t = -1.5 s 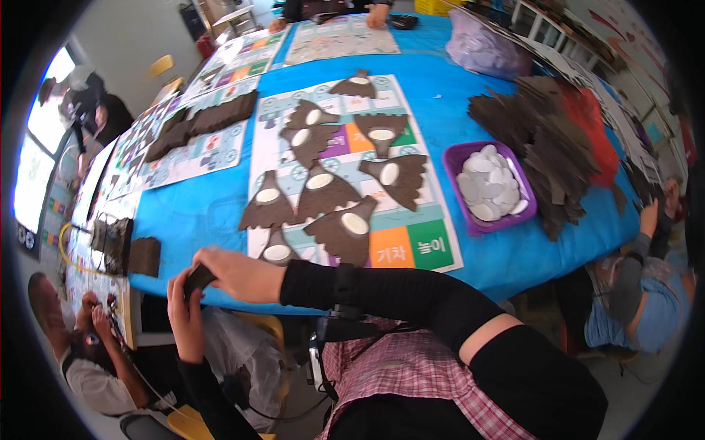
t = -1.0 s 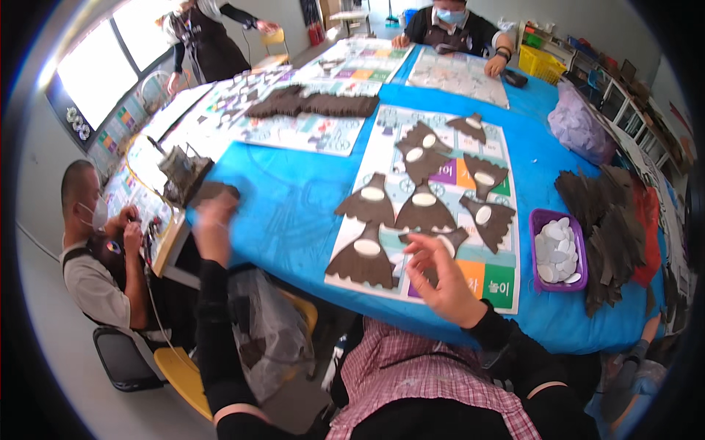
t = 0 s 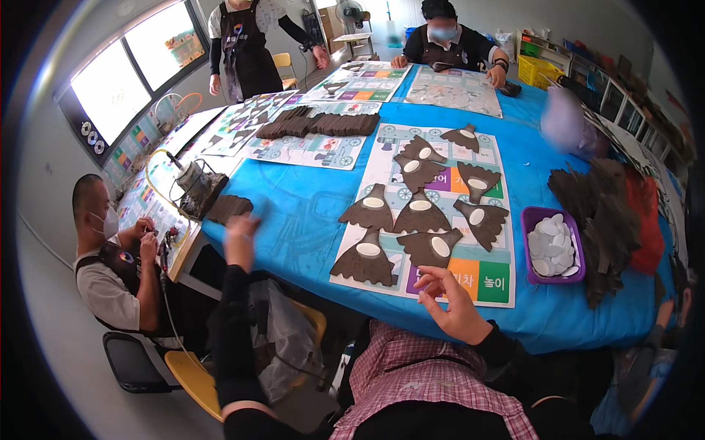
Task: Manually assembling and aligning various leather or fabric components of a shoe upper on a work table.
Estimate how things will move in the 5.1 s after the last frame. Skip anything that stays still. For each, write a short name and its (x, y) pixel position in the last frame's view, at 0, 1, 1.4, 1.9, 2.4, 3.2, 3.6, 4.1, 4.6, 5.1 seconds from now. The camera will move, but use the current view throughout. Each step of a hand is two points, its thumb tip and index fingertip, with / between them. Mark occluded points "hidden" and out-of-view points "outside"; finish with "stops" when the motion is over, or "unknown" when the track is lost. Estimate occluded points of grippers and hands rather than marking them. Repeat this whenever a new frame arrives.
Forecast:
small stack of brown strips: (243, 218) (379, 251) (307, 224) (349, 230) (376, 260) (255, 205) (256, 203) (261, 206) stops
left hand: (256, 229)/(256, 220) (363, 261)/(375, 253) (302, 229)/(314, 228) (328, 248)/(336, 226) (359, 272)/(369, 250) (255, 213)/(251, 209) (256, 214)/(249, 206) (264, 211)/(256, 197) (236, 205)/(223, 216) (264, 207)/(264, 201)
right hand: (424, 299)/(423, 270) (381, 246)/(381, 232) (402, 273)/(403, 245) (397, 260)/(378, 268) (385, 267)/(377, 269) (420, 296)/(419, 275) stops

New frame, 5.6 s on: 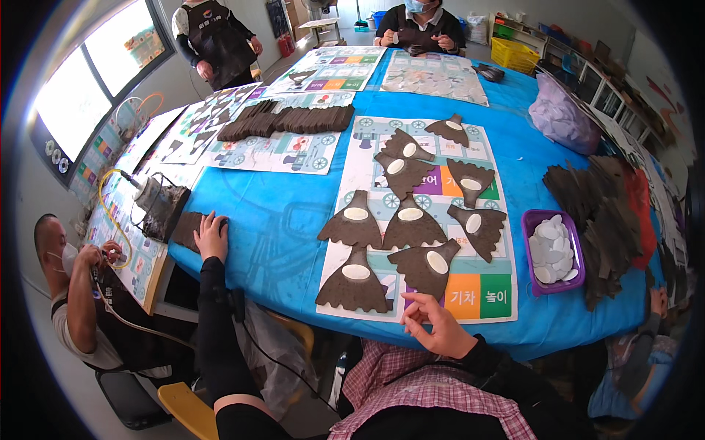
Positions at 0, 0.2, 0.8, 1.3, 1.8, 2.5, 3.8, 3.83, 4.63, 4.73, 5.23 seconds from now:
brown fan-shaped piece with white oval: (351, 223) (351, 223) (351, 223) (351, 223) (351, 223) (351, 223) (463, 191) (480, 191) (479, 235) (447, 263) (403, 246)
left hand: (225, 226)/(223, 217) (225, 226)/(222, 217) (217, 221)/(199, 219) unknown
right hand: (410, 325)/(406, 297) (409, 325)/(405, 296) (409, 324)/(406, 295) (411, 324)/(409, 296) (409, 322)/(407, 295) (402, 330)/(399, 304) (452, 208)/(441, 214) (468, 207)/(461, 210) (483, 248)/(486, 247) (456, 270)/(459, 263) (431, 293)/(433, 276)

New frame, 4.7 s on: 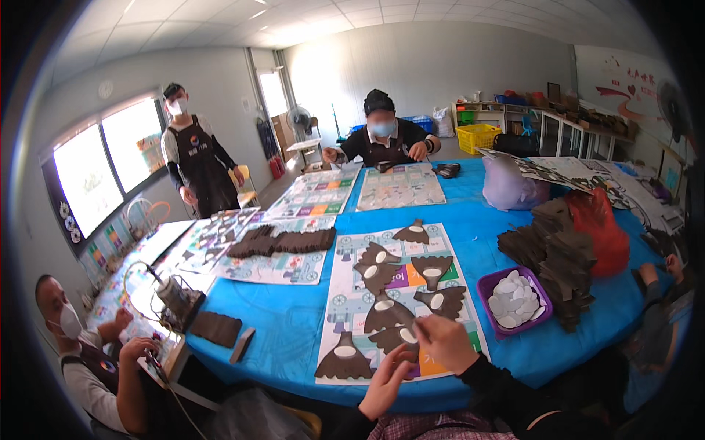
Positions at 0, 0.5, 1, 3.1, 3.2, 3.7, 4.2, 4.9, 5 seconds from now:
brown fan-shaped piece with white oval: (405, 324) (372, 317) (337, 300) (346, 303) stops
left hand: (408, 365)/(408, 348) (357, 337)/(366, 340) (328, 308)/(330, 305) (277, 356)/(272, 365) (276, 356)/(272, 365) (277, 351)/(272, 360) (280, 353)/(276, 362) (284, 337)/(282, 344) (288, 333)/(285, 340)
right hand: (418, 331)/(419, 325) (401, 351)/(397, 336) (462, 355)/(460, 345) unknown

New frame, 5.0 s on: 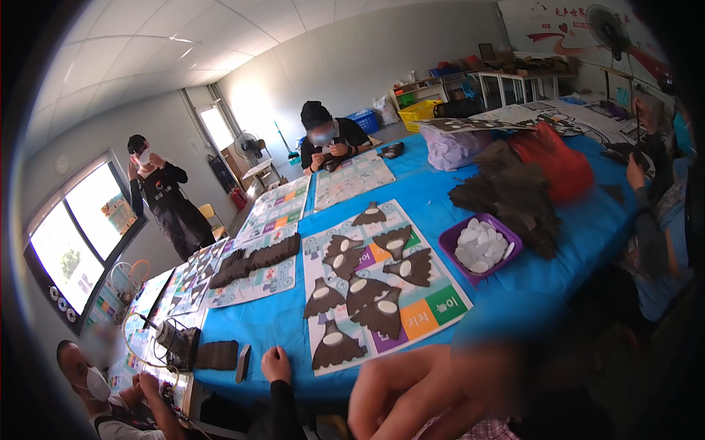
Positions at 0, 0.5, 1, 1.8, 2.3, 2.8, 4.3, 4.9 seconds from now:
brown fan-shaped piece with white oval: (323, 298) (323, 298) (323, 298) (321, 268) (317, 263) (313, 300) stops
single narrow brown strip: (242, 363) (242, 363) (242, 363) (242, 363) (242, 363) (242, 363) (243, 370) (364, 383)
left hand: (279, 347)/(279, 354) (275, 348)/(277, 355) (274, 345)/(276, 352) (278, 347)/(281, 356) (282, 346)/(285, 355) (272, 346)/(275, 357) (250, 374)/(243, 368) (360, 381)/(351, 365)
right hand: outside outside (443, 321)/(446, 323) (333, 279)/(337, 279) (335, 271)/(339, 270) (323, 320)/(335, 314) (474, 292)/(481, 305) (376, 382)/(370, 367)

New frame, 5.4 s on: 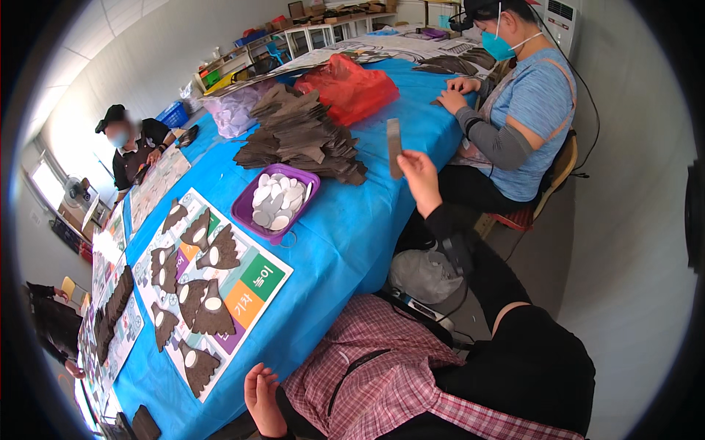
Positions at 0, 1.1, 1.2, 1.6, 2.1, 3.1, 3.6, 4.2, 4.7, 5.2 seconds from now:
left hand: (261, 378)/(262, 366) (297, 387)/(304, 373) (296, 388)/(304, 373) (297, 386)/(305, 370) (298, 387)/(305, 371) (299, 383)/(308, 366) (273, 400)/(278, 387) (289, 397)/(292, 383) (290, 389)/(296, 377) (290, 396)/(298, 381)

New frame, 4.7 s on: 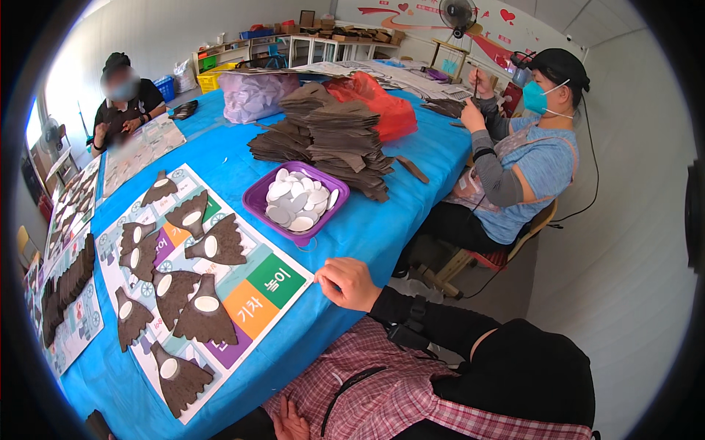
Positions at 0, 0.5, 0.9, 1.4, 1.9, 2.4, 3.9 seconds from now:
left hand: (275, 408)/(284, 394) (270, 414)/(279, 398) (267, 410)/(272, 397) (281, 384)/(285, 378) (275, 386)/(279, 379) (263, 391)/(266, 385) (266, 393)/(269, 387)
right hand: (323, 277)/(327, 280) (317, 276)/(321, 277) (319, 272)/(321, 274) (324, 264)/(325, 268) (326, 268)/(325, 272) (308, 275)/(315, 275) (315, 277)/(321, 278)

